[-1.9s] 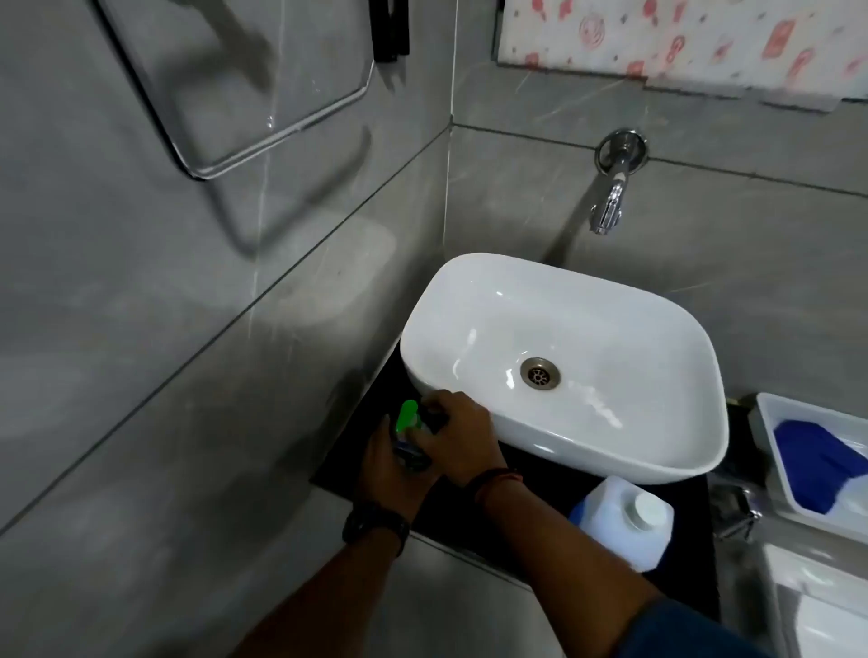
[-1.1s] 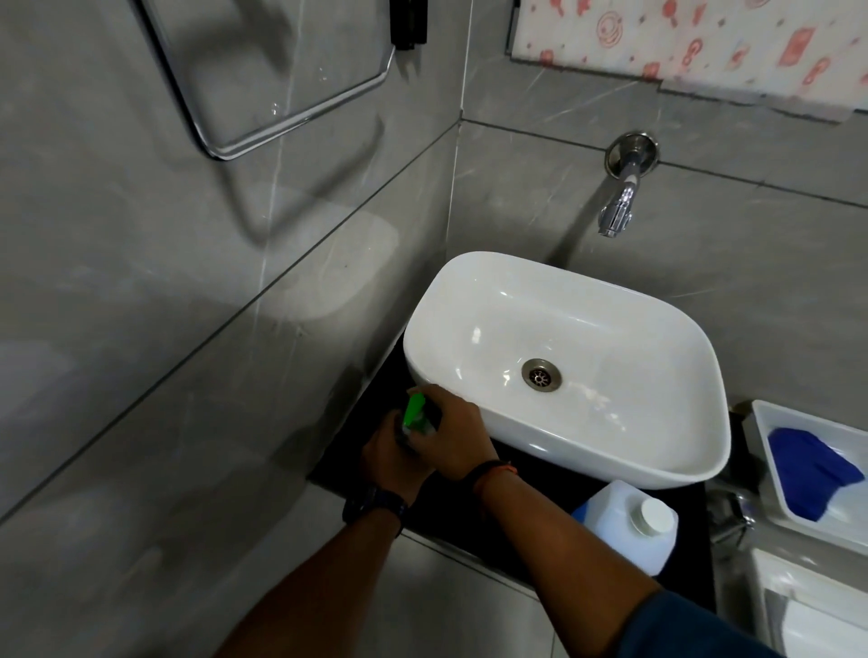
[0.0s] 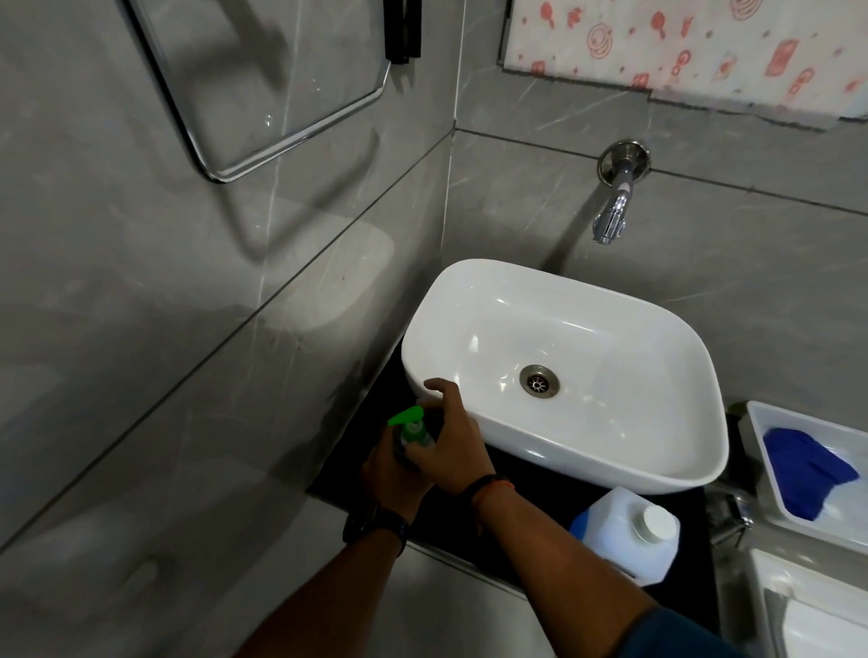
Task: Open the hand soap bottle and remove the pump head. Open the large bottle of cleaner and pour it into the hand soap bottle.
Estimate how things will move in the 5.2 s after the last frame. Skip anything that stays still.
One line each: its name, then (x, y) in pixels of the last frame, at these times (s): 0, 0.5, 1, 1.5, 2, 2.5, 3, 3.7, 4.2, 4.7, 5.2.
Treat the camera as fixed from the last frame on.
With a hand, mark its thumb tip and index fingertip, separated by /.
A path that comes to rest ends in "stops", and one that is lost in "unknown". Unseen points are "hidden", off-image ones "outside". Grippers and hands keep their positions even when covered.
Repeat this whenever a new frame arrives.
clear Dettol hand soap bottle: (407, 449) (410, 450) (412, 446) (411, 449) (411, 451) (411, 451) (411, 451) (411, 451) (411, 451) (411, 451) (425, 438)
green pump head with tube: (412, 425) (416, 408) (488, 423) (464, 497) (565, 583) stops
large bottle of blue cleaner: (628, 537) (628, 537) (628, 537) (628, 537) (628, 537) (644, 556) (645, 543) (629, 543) stops
small white screw cap: (658, 524) (658, 524) (658, 524) (658, 524) (660, 524) (662, 525) (676, 523) (599, 479) (542, 547) (548, 553) (548, 553)
left hand: (429, 448)/(412, 435) (431, 456)/(410, 430) (447, 468)/(405, 428) (458, 473)/(384, 407) (576, 452)/(537, 411) (677, 545)/(670, 503) (721, 579)/(646, 496) (614, 490)/(587, 468) (549, 552)/(533, 532) (443, 481)/(369, 460) (462, 453)/(427, 423)
right hand: (406, 437)/(424, 393) (409, 427)/(411, 402) (485, 442)/(483, 414) (474, 503)/(473, 469) (671, 460)/(673, 433) (626, 583)/(656, 507) (630, 563)/(648, 508) (624, 575)/(650, 507) (619, 573)/(646, 506) (619, 575)/(648, 509) (616, 563)/(650, 514)

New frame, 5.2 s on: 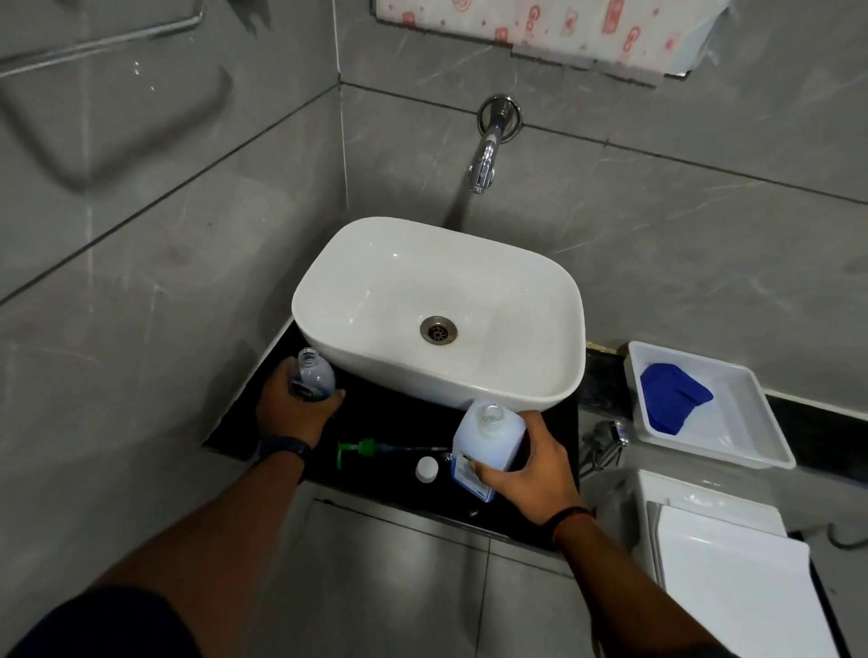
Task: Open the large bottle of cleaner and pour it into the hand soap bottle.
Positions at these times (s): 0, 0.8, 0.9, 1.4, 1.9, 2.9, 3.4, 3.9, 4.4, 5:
clear Dettol hand soap bottle: (311, 379) (499, 193) (515, 150) (624, 16) outside outside outside outside outside outside
large bottle of blue cleaner: (486, 446) (719, 126) (760, 80) outside outside outside outside outside outside outside
left hand: (349, 391)/(314, 366) (562, 219)/(464, 135) (583, 184)/(480, 94) (723, 54)/outside (768, 44)/outside (753, 21)/outside outside outside outside outside
right hand: (473, 464)/(502, 421) (674, 171)/(755, 27) (708, 138)/outside outside outside outside outside outside outside outside

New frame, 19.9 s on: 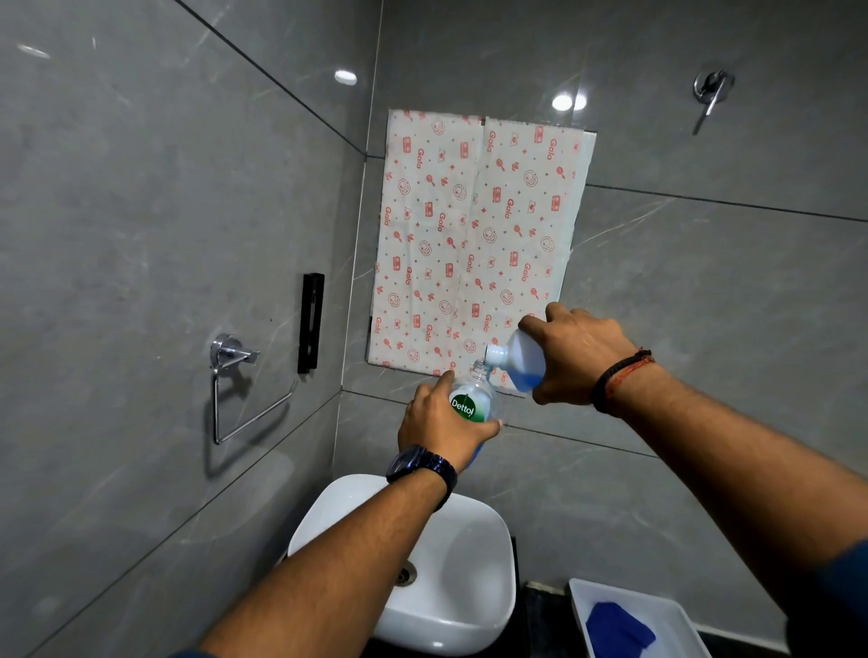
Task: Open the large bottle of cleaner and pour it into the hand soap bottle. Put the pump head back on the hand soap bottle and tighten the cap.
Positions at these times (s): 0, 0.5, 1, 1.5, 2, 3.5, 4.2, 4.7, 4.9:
clear Dettol hand soap bottle: (469, 406) (467, 406) (329, 537) (268, 645) (269, 652) (325, 604) stops
green pump head with tube: hidden hidden outside outside outside (331, 550) (333, 562) stops
large bottle of blue cleaner: (529, 361) (534, 371) (468, 563) (443, 655) (433, 628) stops
left hand: (504, 418)/(455, 374) (500, 415)/(452, 373) (363, 547)/(327, 514) outside/(271, 628) outside/(269, 630) (345, 619)/(324, 576) (344, 622)/(328, 575) (340, 619)/(326, 573) (335, 624)/(322, 573)
right hand: (532, 393)/(522, 328) (521, 401)/(528, 341) (456, 566)/(491, 530) outside/(473, 645) outside/(406, 653) (327, 562)/(332, 543) (317, 583)/(348, 531) stops

